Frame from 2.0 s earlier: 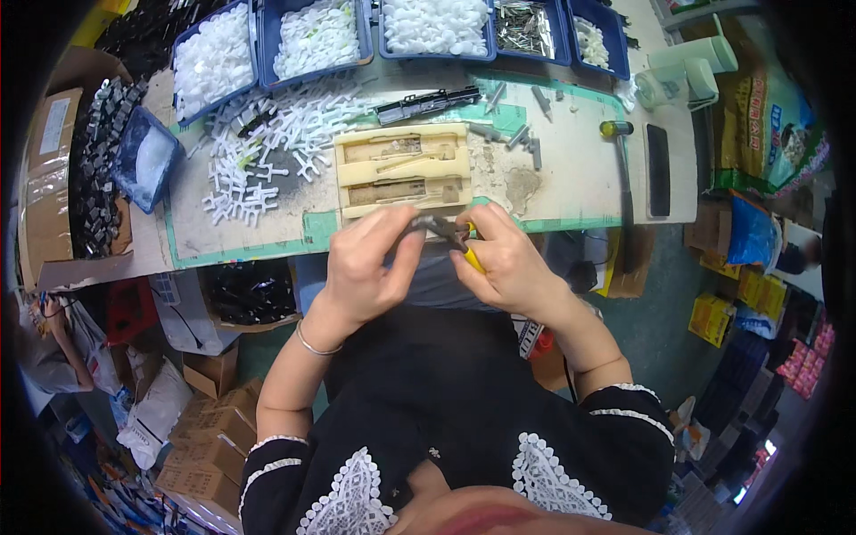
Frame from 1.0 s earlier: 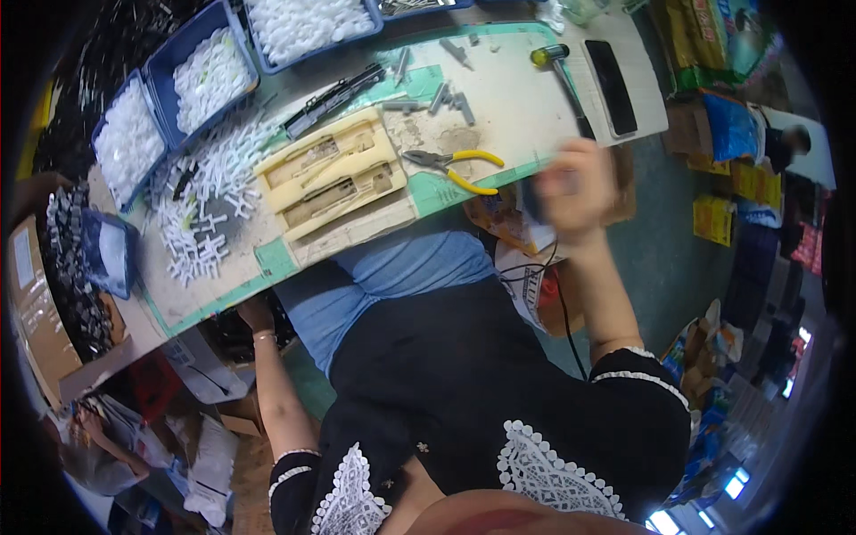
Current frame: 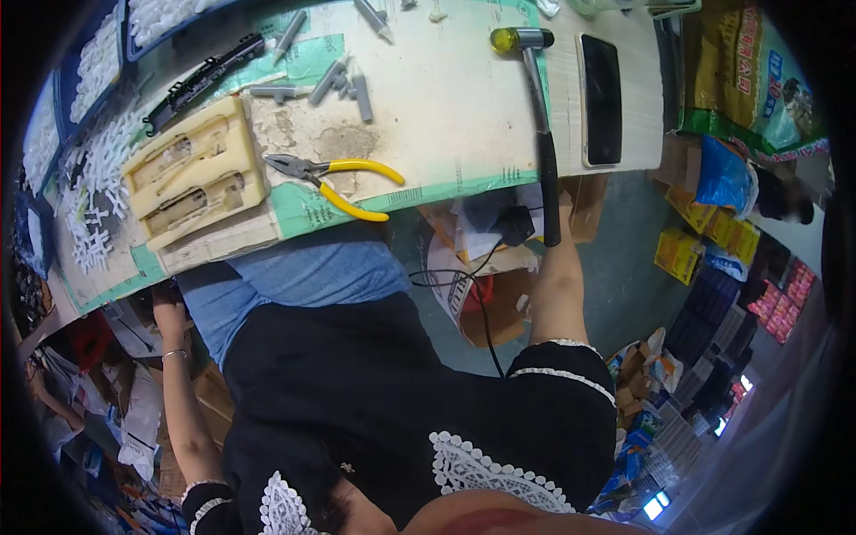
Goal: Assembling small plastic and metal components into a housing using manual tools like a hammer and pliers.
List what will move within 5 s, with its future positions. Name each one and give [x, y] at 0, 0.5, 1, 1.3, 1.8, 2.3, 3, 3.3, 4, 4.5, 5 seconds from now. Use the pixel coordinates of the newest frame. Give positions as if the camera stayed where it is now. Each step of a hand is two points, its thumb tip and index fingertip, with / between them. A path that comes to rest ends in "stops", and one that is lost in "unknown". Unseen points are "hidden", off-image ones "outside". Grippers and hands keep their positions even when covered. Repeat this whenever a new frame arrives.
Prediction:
open yellow cardboard box: [578, 207] [594, 237] [595, 366] [529, 383] [394, 399] [276, 395] [198, 344] [217, 345] [188, 372] stops
left hand: [174, 290]/[169, 275] [178, 311]/[177, 300] [271, 379]/[274, 374] [296, 467]/[299, 464] [291, 464]/[293, 464] [278, 451]/[279, 454] [232, 330]/[228, 325] [251, 309]/[256, 308] [172, 262]/[160, 284] [188, 232]/[160, 241] [105, 314]/[88, 343]
right hand: [550, 191]/[554, 193] [601, 255]/[605, 262] [613, 327]/[615, 331] [602, 282]/[605, 286] [538, 289]/[543, 293] [481, 289]/[492, 290] [463, 278]/[469, 264] [448, 269]/[452, 257] [384, 281]/[391, 272] [297, 312]/[299, 294] unknown

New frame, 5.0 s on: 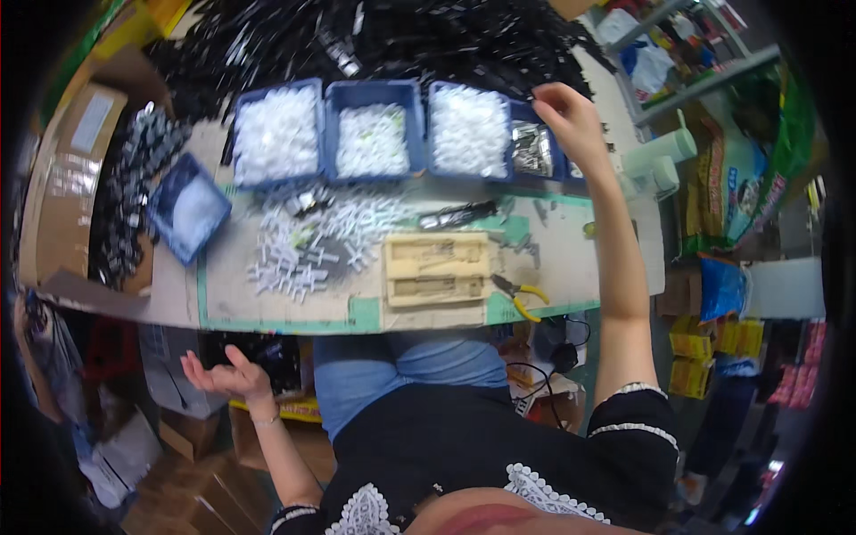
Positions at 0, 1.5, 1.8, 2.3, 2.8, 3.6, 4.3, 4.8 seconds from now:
black plastic housing base: [535, 98] [442, 295] [427, 301] [406, 307] [406, 307] hidden hidden [432, 287]
small silver motor: hidden [322, 207] [322, 207] [308, 203] [315, 237] [313, 232] [396, 286] [411, 287]
left hand: [226, 344]/[193, 358] [408, 295]/[406, 287] [403, 307]/[400, 290] [314, 213]/[300, 197] [322, 243]/[313, 223] [304, 234]/[304, 218] [374, 287]/[379, 273] [394, 302]/[403, 292]
right hand: [536, 108]/[534, 99] [469, 284]/[468, 275] [459, 292]/[457, 287] [427, 273]/[431, 258] [339, 251]/[333, 226] [337, 248]/[328, 224] [397, 293]/[393, 277] [441, 307]/[443, 296]

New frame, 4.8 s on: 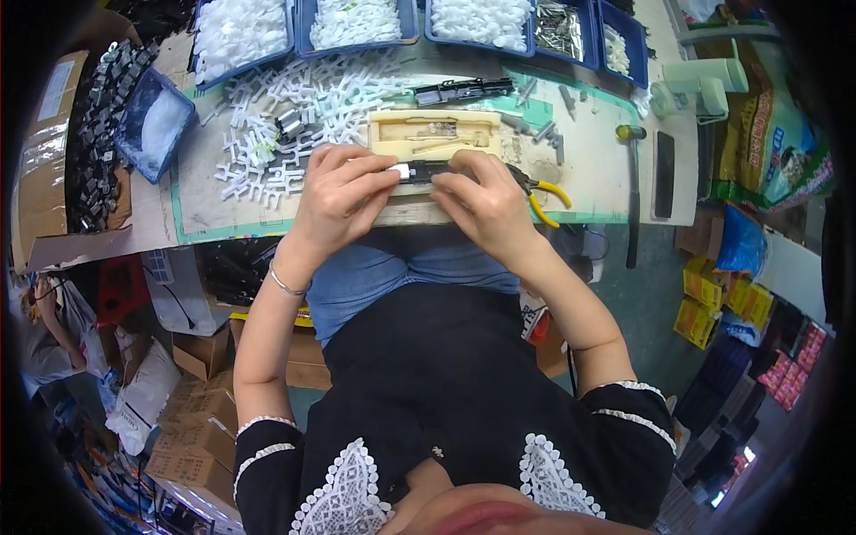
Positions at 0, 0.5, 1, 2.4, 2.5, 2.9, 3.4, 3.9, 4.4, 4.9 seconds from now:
black plastic housing base: [428, 171] [446, 165] [438, 172] stops
small white plastic gear: hidden hidden hidden [414, 136] [436, 153] [434, 169] [444, 214] [415, 175] stops
thin metal pin: hidden hidden hidden [528, 65] [486, 125] [448, 170] [448, 214] [416, 176] hidden hidden
left hand: [385, 190]/[394, 178] [413, 175]/[404, 153] [521, 17]/[522, 4] [400, 132]/[404, 126] [415, 151]/[416, 140] [416, 171]/[412, 158] [432, 249]/[429, 250] [393, 205]/[402, 182] [427, 195]/[415, 189] [318, 29]/[315, 24]
right hand: [443, 198]/[445, 184] [494, 148]/[499, 137] [541, 31]/[543, 29] [551, 62]/[556, 57] [498, 122]/[517, 112] [458, 173]/[493, 180] [457, 218]/[462, 206] [433, 175]/[430, 167] [533, 85]/[546, 75] [549, 32]/[554, 31]

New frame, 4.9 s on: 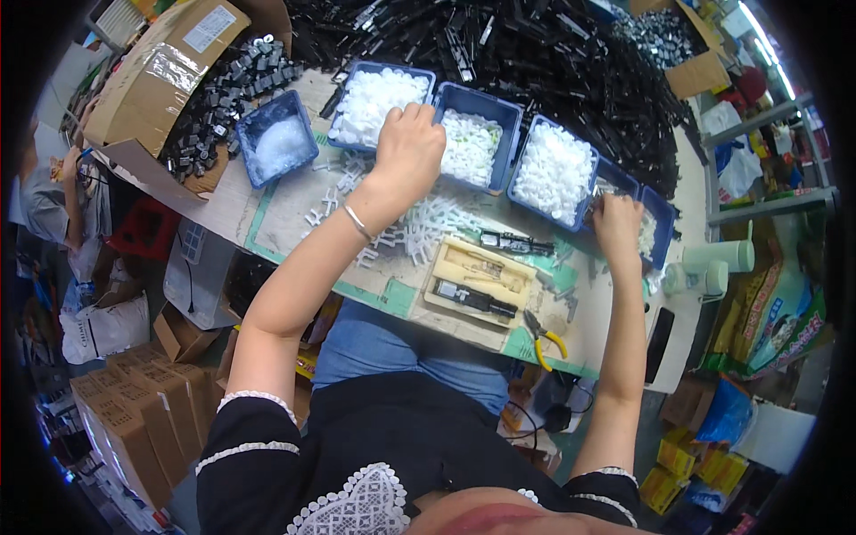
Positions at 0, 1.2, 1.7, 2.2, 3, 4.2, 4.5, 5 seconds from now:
small white plastic gear: hidden hidden hidden [507, 253] [484, 305] [468, 299] stops
thin metal pin: hidden hidden hidden [514, 252] [490, 305] [470, 300] hidden hidden
left hand: [437, 152]/[436, 146] [488, 137]/[485, 134] [500, 126]/[489, 125] [499, 250]/[503, 252] [475, 312]/[479, 295] [464, 340]/[470, 308] [445, 314]/[449, 296] [386, 172]/[383, 155]
right hand: [598, 211]/[602, 210] [601, 197]/[613, 195] [632, 211]/[633, 209] [518, 264]/[537, 274] [492, 310]/[503, 310] [479, 316]/[479, 307] [557, 276]/[562, 263] [598, 203]/[602, 206]

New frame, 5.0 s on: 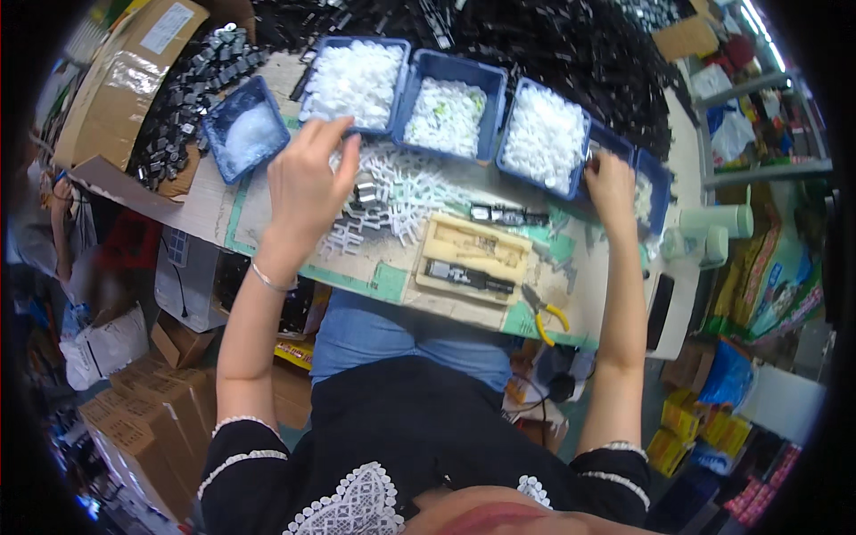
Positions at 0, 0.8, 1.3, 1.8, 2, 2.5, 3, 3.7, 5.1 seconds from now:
white plastic cam gear: hidden [394, 108] [488, 237] [486, 249] [491, 257] [481, 292] [474, 276] stops
thin metal pin: hidden [591, 200] [503, 244] [499, 257] [499, 259] [484, 294] [475, 278] hidden hidden
left hand: [362, 147]/[358, 128] [392, 120]/[388, 119] [475, 241]/[479, 237] [476, 255]/[479, 250] [479, 268]/[478, 259] [474, 304]/[466, 276] [445, 297]/[457, 279] [455, 314]/[463, 291] [371, 175]/[367, 166]
right hand: [592, 166]/[595, 169] [613, 195]/[616, 197] [512, 251]/[542, 264] [506, 260]/[532, 276] [500, 269]/[515, 267] [488, 302]/[494, 289] [485, 282]/[490, 279] [481, 287]/[480, 273] [583, 275]/[597, 266]

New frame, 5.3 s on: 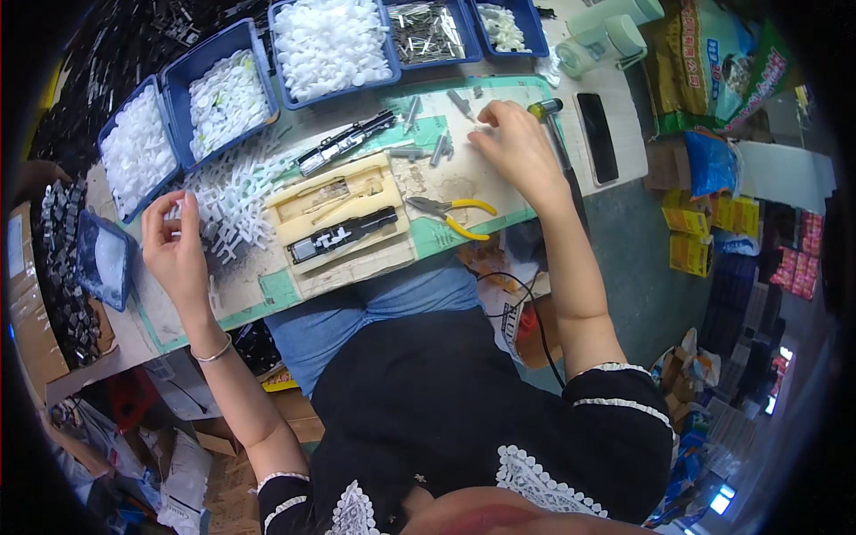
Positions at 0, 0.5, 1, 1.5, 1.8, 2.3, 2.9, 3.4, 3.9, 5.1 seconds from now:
white plastic forked rod: [179, 209] [204, 246] [109, 268] [117, 245] [169, 239] [282, 237] [350, 230] [340, 228] stops
gray plastic sleeve: [481, 128] [445, 135] [483, 109] [447, 105] [369, 155] [321, 220] [381, 222] [373, 216] [380, 217] [380, 217]
black plastic housing cover: hidden hidden hidden hidden hidden hidden hidden hidden [119, 173] [376, 284]
left hand: [188, 199]/[182, 195] [191, 248]/[188, 239] [102, 283]/[100, 277] [115, 266]/[119, 257] [159, 264]/[156, 251] [260, 255]/[253, 242] [339, 260]/[333, 240] [338, 260]/[327, 235] [113, 179]/[106, 176] [362, 303]/[356, 281]
right hand: [477, 138]/[489, 121] [443, 149]/[447, 130] [483, 108]/[482, 96] [451, 123]/[449, 101] [364, 189]/[354, 153] [333, 252]/[316, 214] [399, 237]/[390, 217] [395, 226]/[388, 210] [427, 172]/[433, 150] [384, 301]/[358, 242]

